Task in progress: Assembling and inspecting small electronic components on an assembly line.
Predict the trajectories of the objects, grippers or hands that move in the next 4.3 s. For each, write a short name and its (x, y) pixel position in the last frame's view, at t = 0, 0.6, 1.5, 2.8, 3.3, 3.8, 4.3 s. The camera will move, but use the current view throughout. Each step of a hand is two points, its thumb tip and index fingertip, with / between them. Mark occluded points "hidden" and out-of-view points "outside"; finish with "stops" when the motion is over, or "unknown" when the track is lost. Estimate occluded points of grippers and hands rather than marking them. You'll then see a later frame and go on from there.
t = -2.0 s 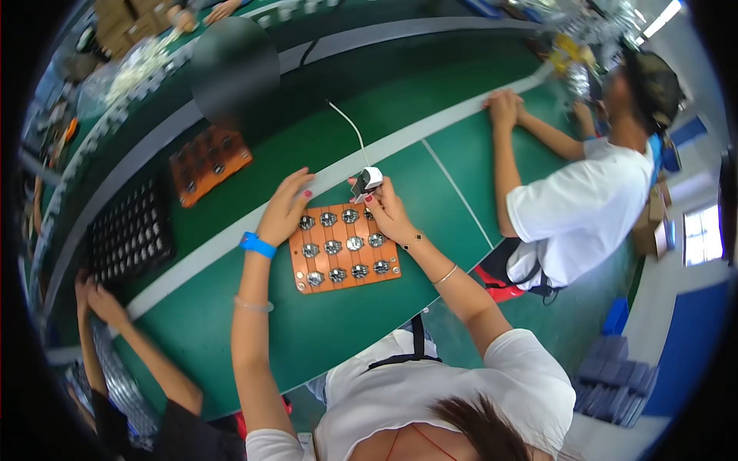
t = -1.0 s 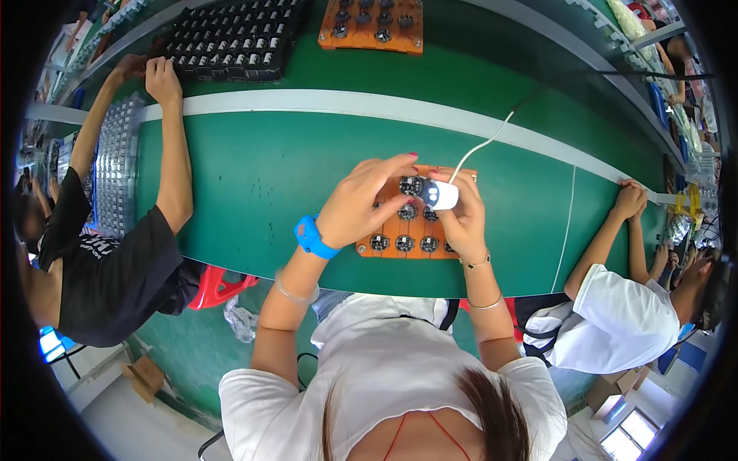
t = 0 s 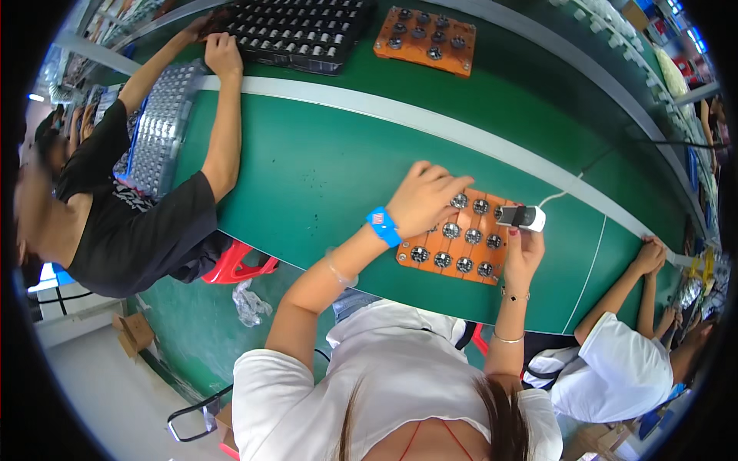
white corded tester with black band: (521, 217) (500, 210) (508, 214) (545, 227) (514, 250) (540, 251) (498, 246)
round circuit module: hidden (478, 206) hidden hidden (457, 197) stops
left hand: (454, 207)/(470, 180) (473, 219)/(490, 185) (485, 220)/(506, 186) (503, 221)/(527, 191) (494, 252)/(512, 228) (487, 251)/(503, 228) (475, 245)/(488, 225)
right hand: (510, 227)/(518, 209) (492, 220)/(500, 199) (502, 222)/(510, 205) (531, 234)/(538, 218) (510, 254)/(516, 236) (527, 257)/(532, 241) (498, 254)/(506, 235)

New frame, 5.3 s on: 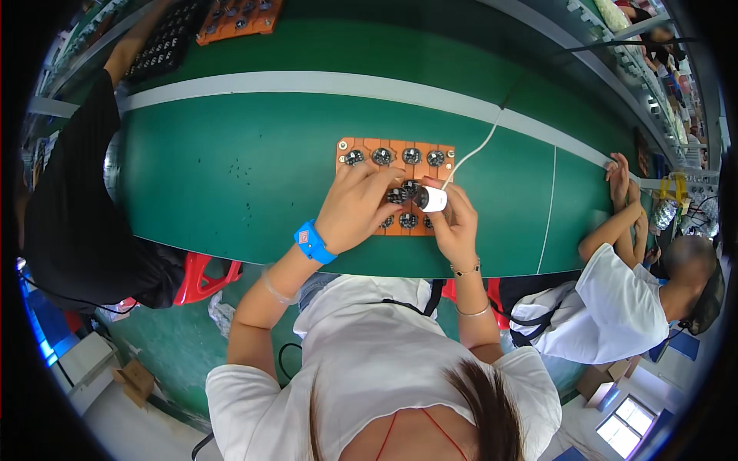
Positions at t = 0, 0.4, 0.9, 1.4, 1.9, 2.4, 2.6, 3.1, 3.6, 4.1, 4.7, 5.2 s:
white corded tester with black band: (429, 198) (424, 199) (430, 193) (396, 195) (425, 200) (386, 228) (389, 227) (422, 221) (413, 226) (452, 221) (437, 227) (440, 227)
round circuit module: (397, 195) (398, 199) (378, 185) stops
round circuit module: hidden hidden (355, 185) (372, 192) (351, 181) stops
round circuit module: (343, 221) (343, 221) (343, 221) (350, 221) (356, 220) (361, 220) (363, 220) hidden hidden hidden hidden hidden
left hand: (396, 207)/(403, 174) (399, 210)/(403, 171) (356, 198)/(361, 164) (372, 207)/(373, 171) (355, 210)/(349, 184) (361, 233)/(358, 213) (363, 233)/(360, 210) (375, 228)/(376, 209) (385, 232)/(384, 213) (398, 230)/(402, 212) (413, 231)/(412, 213) (412, 235)/(413, 212)
right hand: (427, 207)/(429, 183) (420, 208)/(421, 184) (421, 203)/(424, 182) (396, 202)/(395, 177) (414, 209)/(417, 185) (389, 230)/(382, 206) (390, 229)/(385, 206) (417, 225)/(419, 204) (410, 230)/(411, 208) (443, 226)/(447, 207) (431, 232)/(434, 208) (432, 233)/(436, 209)

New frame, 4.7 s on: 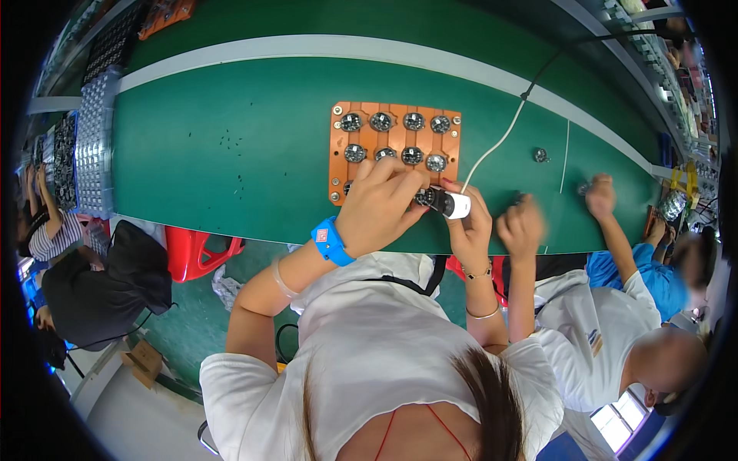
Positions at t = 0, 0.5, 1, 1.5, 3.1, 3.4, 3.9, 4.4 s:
white corded tester with black band: (450, 204) (453, 205) (496, 196) (471, 202) (508, 211) (479, 216) (485, 216) (517, 208)
orange twelve-slot fixture board: (395, 154) (395, 154) (395, 154) (395, 154) (403, 150) (427, 120) stops
round circuit module: (426, 196) (426, 197) hidden hidden (434, 157) stops
round circuit module: hidden hidden (437, 193) (450, 196) (462, 158) stops
round circuit module: hidden (509, 186) (509, 186) (509, 186) (497, 191) (452, 202) (453, 201) (488, 192)
left hand: (424, 208)/(424, 188) (424, 212)/(425, 188) (423, 199)/(431, 183) (445, 209)/(450, 189) (376, 203)/(369, 154) (424, 200)/(437, 153) (448, 212)/(471, 164) (430, 178)/(447, 138)
right hand: (443, 209)/(447, 183) (444, 210)/(448, 184) (484, 204)/(489, 182) (465, 207)/(468, 185) (493, 215)/(509, 212) (464, 222)/(480, 207) (466, 221)/(482, 205) (493, 214)/(512, 201)

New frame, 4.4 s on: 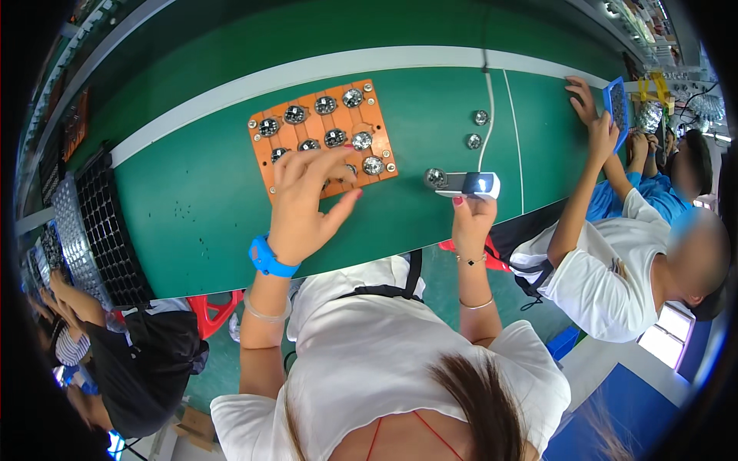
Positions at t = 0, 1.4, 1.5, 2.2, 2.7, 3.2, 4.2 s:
white corded tester with black band: (472, 184) (496, 143) (484, 156) (431, 198) (508, 108) (500, 112) (439, 143)
round circuit module: (435, 179) (303, 178) (303, 177) (304, 175) hidden hidden hidden
round circuit module: (473, 141) (476, 148) (459, 167) (402, 211) (297, 163) (296, 158) hidden
round circuit module: (480, 118) (480, 118) (480, 118) (480, 118) (489, 120) (481, 117) (298, 135)
left hand: (358, 195)/(356, 151) (313, 194)/(298, 162) (360, 217)/(348, 178) (412, 224)/(410, 176) (306, 174)/(277, 131) (295, 170)/(268, 127) (347, 198)/(298, 136)
right hand: (447, 200)/(464, 179) (495, 154)/(492, 134) (480, 174)/(482, 148) (426, 213)/(423, 187) (512, 113)/(506, 96) (498, 123)/(490, 100) (429, 155)/(437, 136)

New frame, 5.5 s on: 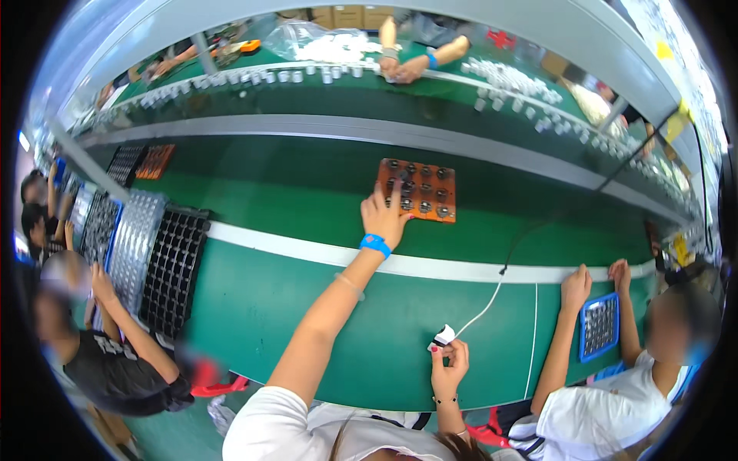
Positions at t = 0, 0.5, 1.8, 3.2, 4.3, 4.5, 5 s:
white corded tester with black band: (442, 339) (444, 280) (431, 247) (475, 256) (555, 295) (558, 327) (548, 334)
orange twelve-slot fixture board: (416, 190) (384, 187) stops
blue tray of round components: (600, 326) (600, 326) (600, 326) (600, 326) (600, 326) (508, 331) (493, 330)
left hand: (409, 214)/(398, 181) (412, 252)/(393, 223) (447, 362)/(436, 325) (421, 383)/(413, 369) (455, 372)/(452, 372) (470, 283)/(471, 274) (445, 310)/(446, 302)
right hand: (433, 349)/(444, 342) (442, 289)/(441, 285) (436, 255)/(428, 252) (474, 265)/(470, 257) (554, 305)/(550, 294) (555, 336)/(551, 327) (542, 341)/(541, 337)

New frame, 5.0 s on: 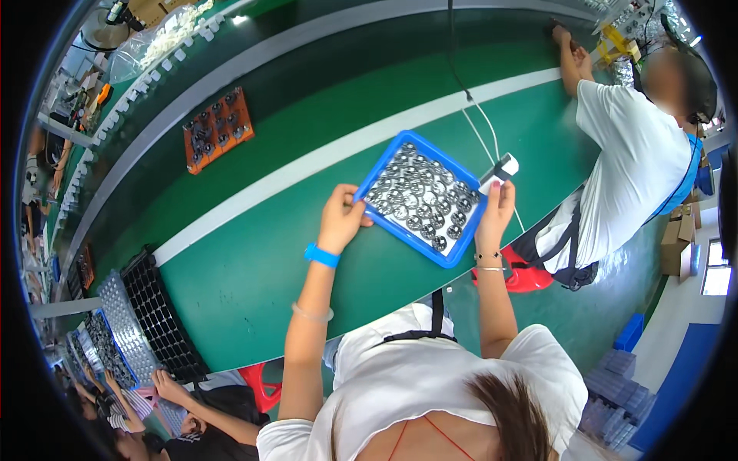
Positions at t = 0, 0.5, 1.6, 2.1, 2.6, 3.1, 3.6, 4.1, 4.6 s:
white corded tester with black band: (499, 173) (388, 171) (377, 214) (397, 202) (382, 214) (382, 217) (409, 194) (382, 228) (377, 234)
blue tray of round components: (421, 198) (337, 256) (318, 269) stops
round circuit module: hidden (363, 212) (352, 221) (348, 221) (355, 221) (353, 226) (344, 224) stops
round circuit module: hidden (362, 233) (362, 233) (362, 233) hidden hidden hidden (347, 239) (356, 235)
left hand: (362, 201)/(360, 192) (304, 314)/(295, 311) (356, 233)/(351, 225) (347, 231)/(343, 232) (356, 237)/(349, 222) (357, 240)/(352, 210) (348, 234)/(342, 231) (345, 249)/(341, 246) (349, 252)/(345, 247)
right hand: (496, 184)/(495, 179) (388, 184)/(382, 168) (378, 226)/(369, 203) (393, 219)/(393, 190) (380, 227)/(373, 198) (377, 230)/(371, 203) (403, 208)/(411, 179) (382, 240)/(377, 213) (378, 247)/(366, 225)

